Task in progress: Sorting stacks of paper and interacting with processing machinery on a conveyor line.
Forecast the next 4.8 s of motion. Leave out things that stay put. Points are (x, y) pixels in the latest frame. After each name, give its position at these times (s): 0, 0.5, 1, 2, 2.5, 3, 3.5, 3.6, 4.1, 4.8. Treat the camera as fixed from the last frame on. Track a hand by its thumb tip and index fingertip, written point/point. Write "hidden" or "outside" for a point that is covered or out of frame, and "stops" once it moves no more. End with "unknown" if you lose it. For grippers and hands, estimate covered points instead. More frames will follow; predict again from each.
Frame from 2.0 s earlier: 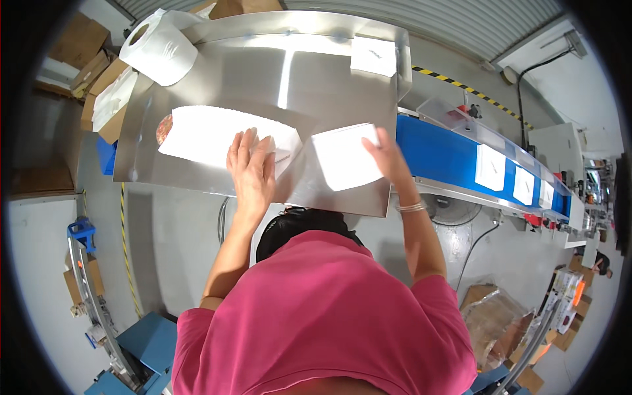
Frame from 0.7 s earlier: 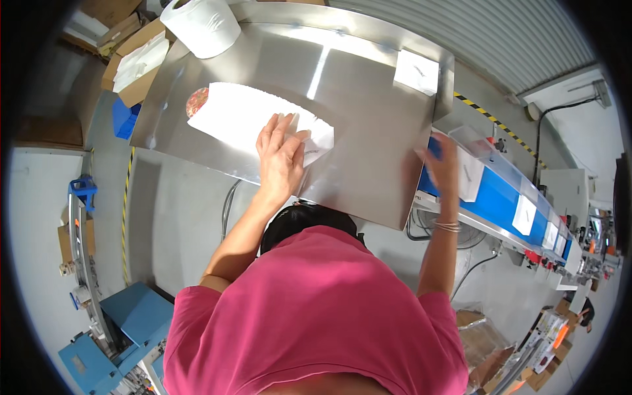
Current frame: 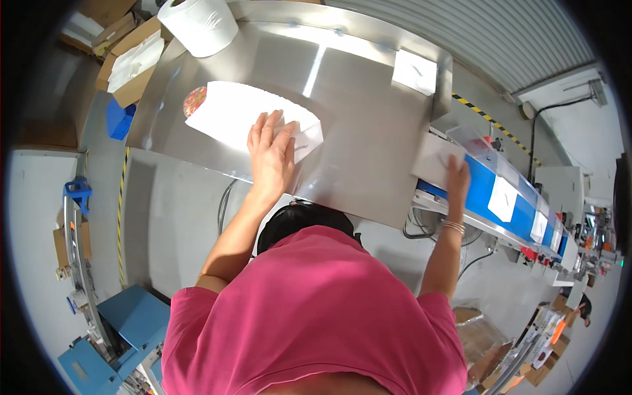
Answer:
white folded napkin stack: (436, 160) (551, 230) (551, 230) (551, 230) (551, 230) hidden hidden hidden hidden hidden
white folded napkin stack: hidden (322, 136) (444, 161) (550, 229) (550, 229) (550, 229) (550, 229) (550, 229) hidden hidden
white folded napkin stack: hidden hidden hidden (450, 164) (533, 214) (533, 214) (533, 214) (533, 214) (533, 214) hidden
white folded napkin stack: hidden hidden hidden hidden (301, 118) (452, 164) (550, 226) stops
white folded napkin stack: hidden hidden hidden hidden hidden hidden (261, 112) (310, 118) (516, 188) (516, 188)
left hand: (289, 142)/(294, 126) (296, 145)/(301, 133) (280, 137)/(288, 122) (273, 132)/(279, 118) (275, 129)/(271, 107) (267, 129)/(273, 115) (272, 129)/(268, 114) (259, 123)/(257, 105) (256, 127)/(263, 113) (243, 119)/(244, 101)
right hand: (445, 157)/(452, 157) (325, 152)/(324, 126) (452, 159)/(469, 159) (455, 159)/(472, 153) (320, 134)/(320, 120) (444, 150)/(464, 146) (316, 128)/(318, 113) (356, 125)/(360, 117) (395, 138)/(409, 118) (426, 150)/(432, 147)

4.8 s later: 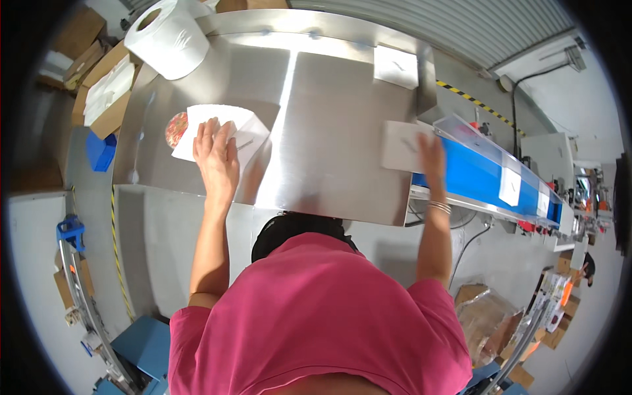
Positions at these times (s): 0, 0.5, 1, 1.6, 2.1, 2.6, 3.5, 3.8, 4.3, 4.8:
white folded napkin stack: (405, 146) (466, 165) (466, 165) (466, 165) (466, 165) (466, 165) (466, 165) (466, 165) hidden hidden
white folded napkin stack: hidden (259, 141) (370, 146) (526, 193) (526, 193) (526, 193) (526, 193) (526, 193) (526, 193) hidden
white folded napkin stack: hidden hidden hidden hidden (243, 138) (412, 147) (493, 176) stops
white folded napkin stack: hidden hidden hidden hidden hidden hidden (276, 126) (397, 149) (481, 175) (559, 220)
white folded napkin stack: hidden hidden hidden hidden hidden hidden hidden (350, 149) (466, 183) (459, 186)
white folded napkin stack: (196, 126) (196, 126) (196, 126) (196, 126) (196, 126) (210, 124) (205, 127) (275, 128) (412, 160) (402, 158)
left hand: (230, 141)/(228, 123) (240, 148)/(244, 134) (223, 142)/(222, 126) (230, 145)/(234, 129) (235, 147)/(240, 134) (212, 137)/(212, 120) (208, 139)/(191, 122) (256, 146)/(245, 135) (369, 178)/(378, 157) (363, 181)/(374, 165)
right hand: (415, 144)/(420, 139) (291, 144)/(289, 116) (382, 131)/(386, 129) (421, 129)/(442, 119) (262, 142)/(255, 121) (420, 147)/(428, 134) (286, 116)/(289, 111) (414, 141)/(418, 141) (458, 163)/(471, 151) (391, 175)/(392, 150)

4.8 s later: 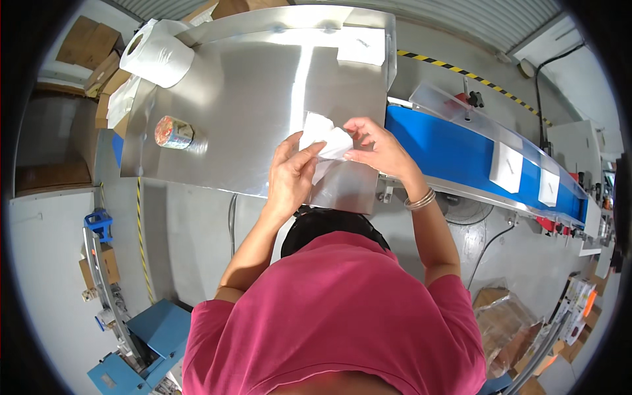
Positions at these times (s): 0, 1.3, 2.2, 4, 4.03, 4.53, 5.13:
white folded napkin stack: (336, 144) (561, 206) (561, 206) hidden hidden hidden hidden
white folded napkin stack: (315, 129) (434, 160) (503, 165) hidden hidden hidden hidden
left hand: (313, 162)/(322, 145) (395, 147)/(395, 130) (349, 197)/(349, 195) (315, 393)/(317, 391) (321, 394)/(323, 392) (342, 390)/(343, 384) (349, 390)/(353, 381)
right hand: (348, 155)/(348, 128) (440, 145)/(439, 145) (339, 241)/(340, 242) (242, 319)/(243, 316) (244, 321)/(245, 318) (268, 344)/(268, 340) (255, 333)/(255, 329)

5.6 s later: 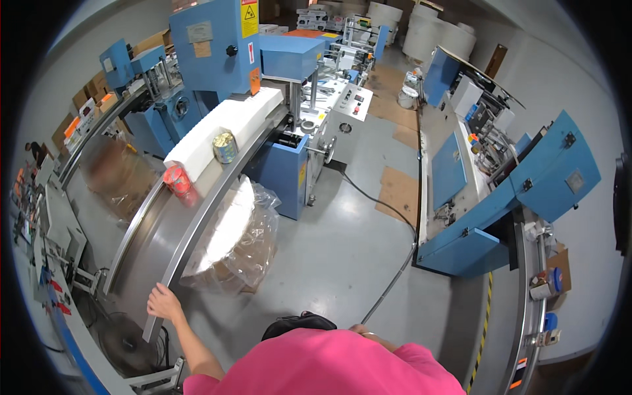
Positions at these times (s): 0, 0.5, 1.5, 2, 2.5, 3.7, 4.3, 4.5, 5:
left hand: (157, 285)/(157, 293) (160, 297)/(151, 296) (162, 290)/(153, 290) (167, 295)/(154, 290) stops
right hand: (347, 331)/(347, 335) (300, 326)/(301, 327) (319, 356)/(322, 356) stops

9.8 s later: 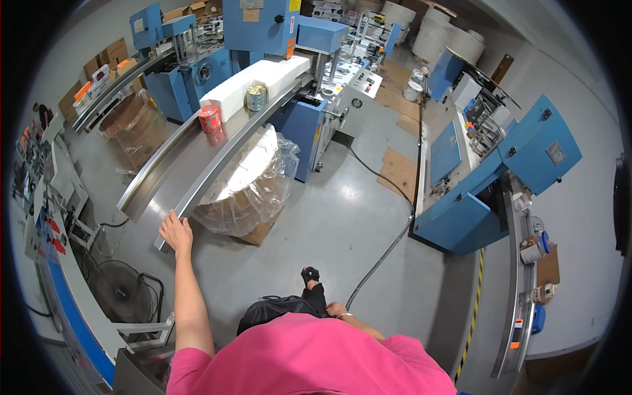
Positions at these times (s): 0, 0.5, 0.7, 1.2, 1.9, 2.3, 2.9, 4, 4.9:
left hand: (183, 220)/(171, 211) (183, 220)/(171, 211) (183, 220)/(171, 211) (183, 221)/(171, 211) (183, 220)/(171, 211) (183, 221)/(171, 211) (182, 223)/(169, 214) (171, 226)/(165, 226) (169, 227)/(161, 230)
right hand: (326, 310)/(325, 308) (325, 309)/(324, 307) (325, 309)/(324, 307) (326, 309)/(324, 307) (321, 305)/(328, 311) (320, 303)/(326, 307) (320, 293)/(325, 298) (326, 250)/(332, 256) (334, 250)/(338, 254)

